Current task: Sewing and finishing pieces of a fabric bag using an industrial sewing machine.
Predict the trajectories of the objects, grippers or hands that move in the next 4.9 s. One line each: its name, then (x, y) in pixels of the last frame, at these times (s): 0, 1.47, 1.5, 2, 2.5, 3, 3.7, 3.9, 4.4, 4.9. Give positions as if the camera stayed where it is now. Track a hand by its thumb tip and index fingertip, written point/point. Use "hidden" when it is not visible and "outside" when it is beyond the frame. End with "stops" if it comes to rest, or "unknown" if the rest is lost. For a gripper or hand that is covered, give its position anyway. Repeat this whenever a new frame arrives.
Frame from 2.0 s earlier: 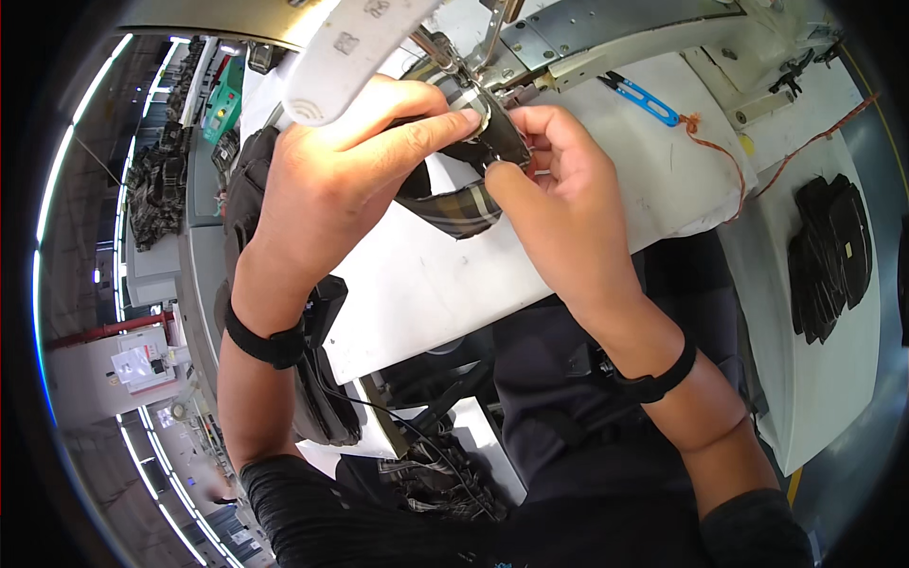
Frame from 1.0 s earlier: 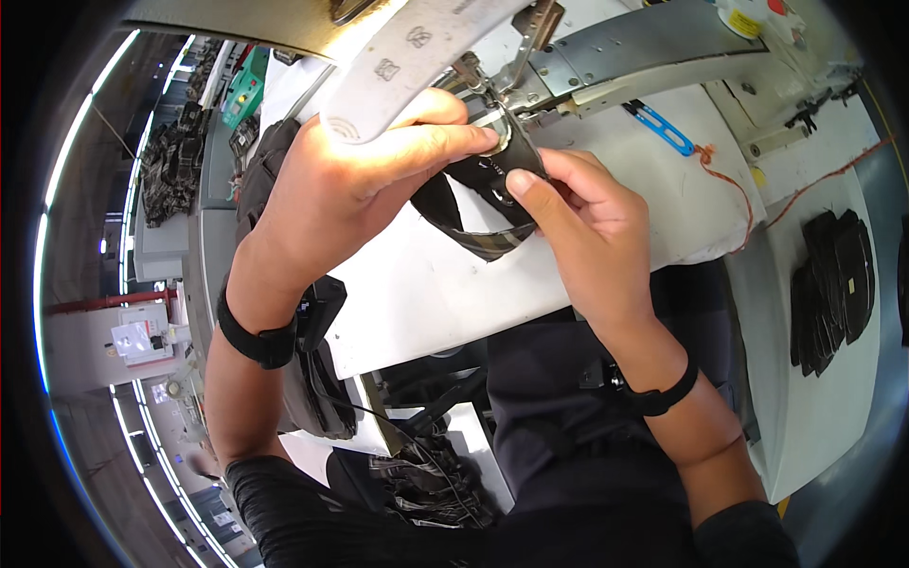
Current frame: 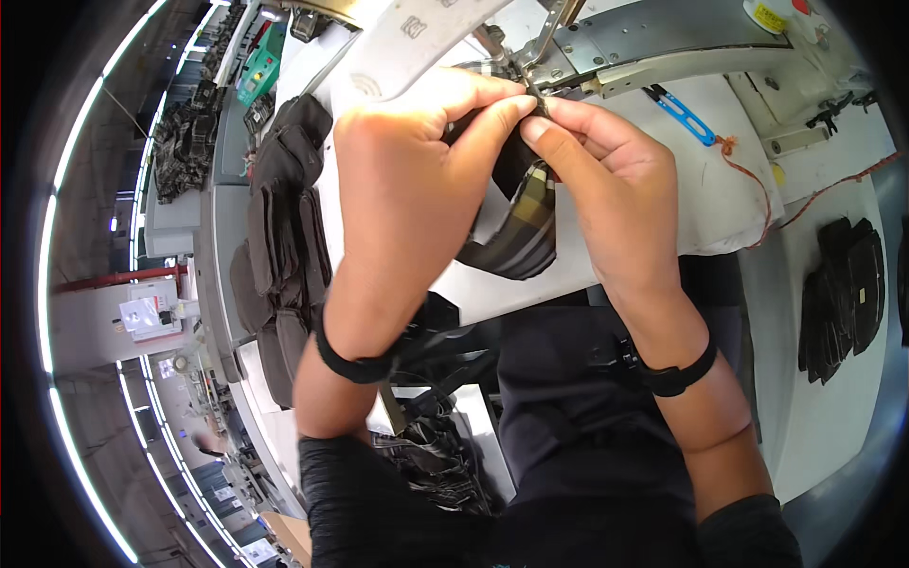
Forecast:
plaid fabric bag body with black lining: (508, 192) (492, 173) (492, 172) (515, 169) (525, 171) (532, 174) (504, 131) (503, 134) (506, 133) (527, 163)
left hand: (508, 111)/(508, 94) (464, 125)/(465, 103) (465, 127)/(466, 104) (505, 131)/(494, 98) (505, 132)/(512, 104) (517, 121)/(520, 94) (514, 174)/(520, 139) (521, 181)/(529, 148) (527, 183)/(535, 149) (510, 131)/(515, 99)
right hand: (535, 119)/(524, 105) (538, 170)/(522, 147) (536, 169)/(520, 146) (541, 168)/(531, 144) (532, 139)/(525, 131) (536, 135)/(527, 135) (571, 189)/(563, 145) (555, 198)/(543, 162) (558, 185)/(539, 155) (539, 137)/(524, 115)

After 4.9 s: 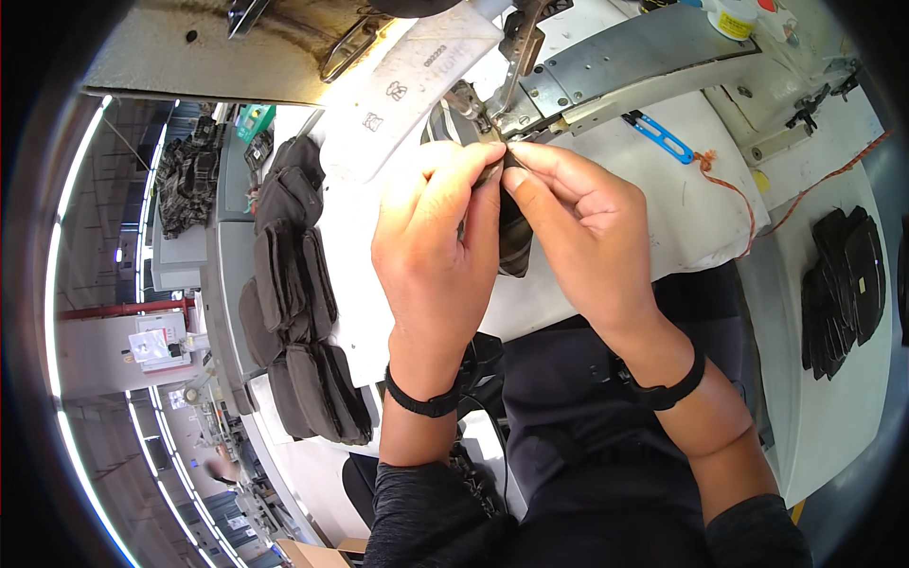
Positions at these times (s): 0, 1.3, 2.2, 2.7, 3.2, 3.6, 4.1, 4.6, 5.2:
plaid fabric bag body with black lining: (504, 206) (476, 214) (471, 209) (498, 269) (533, 275) (466, 187) (488, 247) (483, 244) (457, 202)
left hand: (487, 177)/(488, 148) (467, 167)/(484, 143) (444, 178)/(468, 152) (469, 177)/(476, 150) (495, 154)/(489, 150) (521, 251)/(504, 196) (475, 308)/(414, 249) (457, 294)/(410, 239) (427, 240)/(390, 194)
right hand: (513, 180)/(500, 159) (504, 170)/(508, 158) (500, 193)/(498, 170) (506, 185)/(499, 168) (517, 174)/(501, 165) (518, 224)/(516, 186) (535, 237)/(527, 236) (530, 212)/(535, 233) (512, 161)/(506, 173)

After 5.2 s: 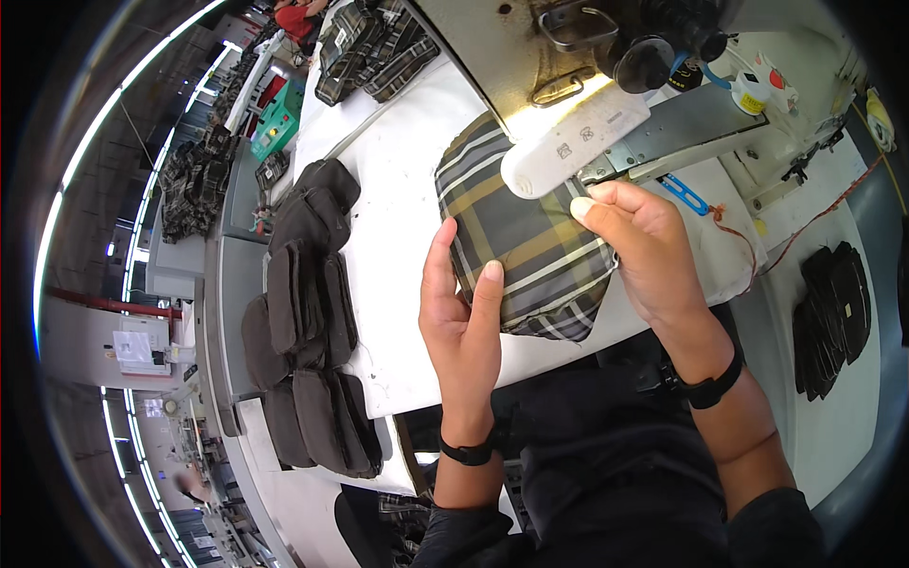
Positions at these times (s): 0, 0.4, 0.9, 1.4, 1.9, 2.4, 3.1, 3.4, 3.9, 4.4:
plaid fabric bag body with black lining: (525, 234) (517, 202) (519, 198) (477, 267) (484, 270) (501, 294) (514, 304) (517, 305) (550, 327) (549, 318)
blue thread snips: (683, 193) (683, 193) (667, 180) (568, 259) (604, 243) (703, 183) (683, 186) stops
left hand: (493, 267)/(454, 221) (476, 222)/(448, 187) (480, 238)/(464, 199) (463, 329)/(454, 304) (461, 323)/(424, 295) (497, 370)/(458, 310) (486, 372)/(476, 325) (479, 384)/(470, 370) (479, 401)/(475, 398) (480, 387)/(474, 377)
right hand: (579, 203)/(572, 213) (643, 216)/(636, 209) (681, 187)/(672, 169) (568, 268)/(568, 265) (601, 258)/(602, 246) (705, 189)/(696, 161) (600, 329)/(572, 300) (621, 323)/(598, 312) (662, 346)/(635, 336) (652, 345)/(645, 342)

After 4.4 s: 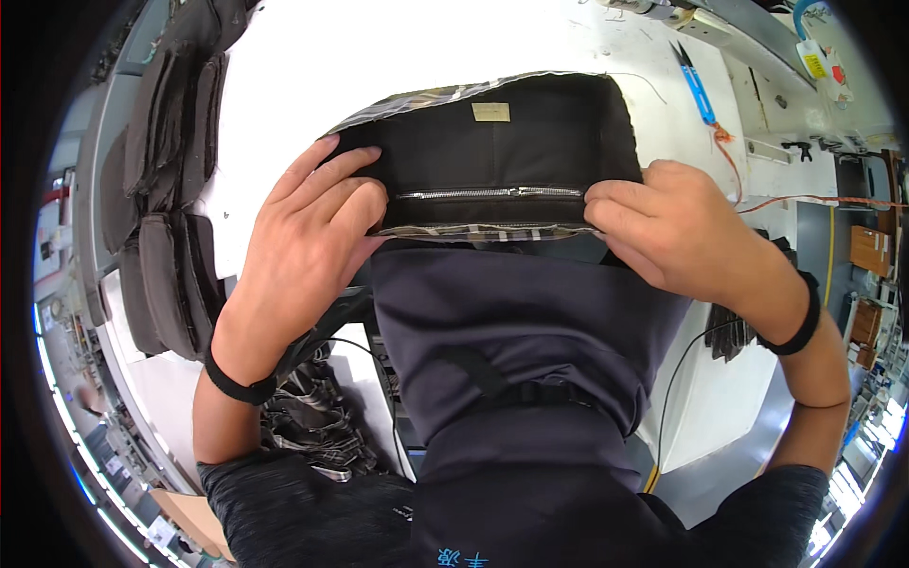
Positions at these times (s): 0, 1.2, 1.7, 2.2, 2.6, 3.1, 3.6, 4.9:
plaid bag panel with white label and tag: (163, 284) (163, 284) (163, 284) (163, 284) (163, 284) (163, 284) (165, 271) (484, 205)
left hand: (367, 237)/(362, 218) outside/(609, 531) outside (478, 561)/(534, 553) outside (185, 294)/(165, 283) (168, 282)/(157, 264) (426, 117)/(420, 98)
right hand: (620, 232)/(617, 224) (647, 250)/(619, 217) (648, 224)/(626, 205) (668, 238)/(661, 205) (684, 296)/(692, 268) (673, 331)/(681, 307) (642, 332)/(649, 307) (542, 122)/(541, 104)

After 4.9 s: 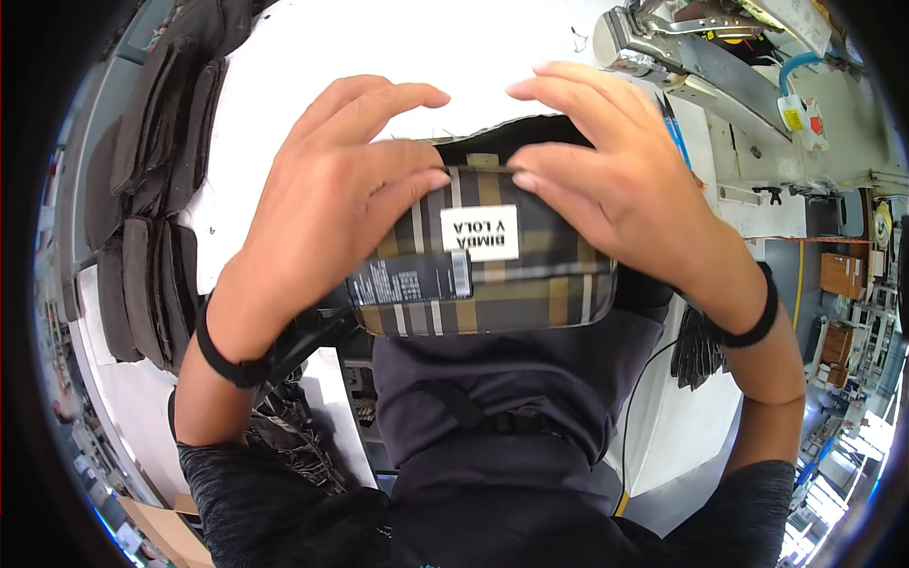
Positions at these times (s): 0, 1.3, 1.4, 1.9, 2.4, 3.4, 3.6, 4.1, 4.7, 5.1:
plaid fabric bag body with black lining: (504, 142) (484, 125) (484, 124) (487, 125) (493, 132) (599, 238) (591, 212) (553, 183) (512, 105) (424, 82)
plaid bag panel with white label and tag: (480, 253) (478, 219) (478, 219) (480, 216) (483, 218) (540, 107) (546, 94) (535, 79) (540, 51) (557, 43)
left hand: (428, 161)/(424, 142) (435, 139)/(416, 146) (435, 139)/(416, 145) (440, 137)/(448, 127) (439, 142)/(443, 139) outside outside outside (512, 26)/outside outside
right hand: (535, 174)/(535, 158) (528, 148)/(545, 150) (528, 148)/(545, 150) (528, 146)/(544, 149) (526, 152)/(541, 155) (644, 92)/(614, 107) (639, 88)/(609, 103) (627, 86)/(603, 98) (589, 47)/(550, 61) (516, 25)/(525, 27)

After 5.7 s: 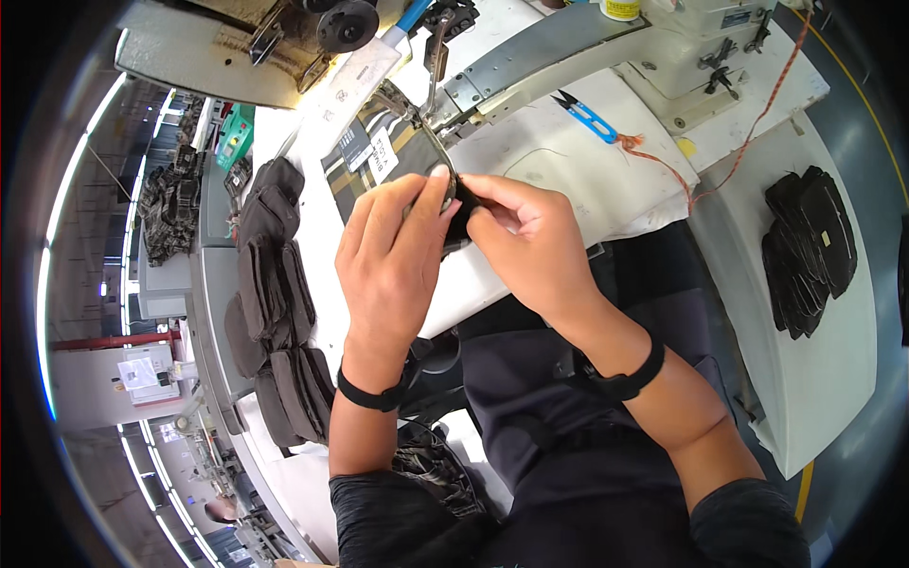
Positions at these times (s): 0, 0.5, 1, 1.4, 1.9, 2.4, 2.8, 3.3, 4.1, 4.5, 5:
plaid fabric bag body with black lining: (457, 220) (457, 222) (422, 197) (411, 160) (425, 191) (433, 181) (427, 186) (444, 174) (436, 201) (436, 224) (427, 242)
plaid bag panel with white label and tag: (386, 163) (390, 162) (385, 128) (382, 117) (392, 129) (391, 121) (374, 124) (366, 151) (375, 157) (398, 169) (403, 169)
left hand: (440, 209)/(441, 174) (444, 199)/(439, 176) (413, 170)/(410, 146) (373, 147)/(369, 141) (392, 169)/(417, 137) (404, 162)/(416, 142) (409, 147)/(406, 133) (418, 157)/(419, 142) (424, 179)/(417, 154) (427, 177)/(424, 153) (418, 173)/(415, 154)
right hand: (469, 215)/(454, 183) (470, 208)/(447, 179) (439, 162)/(428, 158) (422, 185)/(422, 151) (457, 189)/(437, 164) (470, 188)/(455, 156) (459, 170)/(443, 142) (472, 168)/(459, 149) (444, 166)/(437, 154) (467, 193)/(467, 188) (453, 198)/(451, 182)

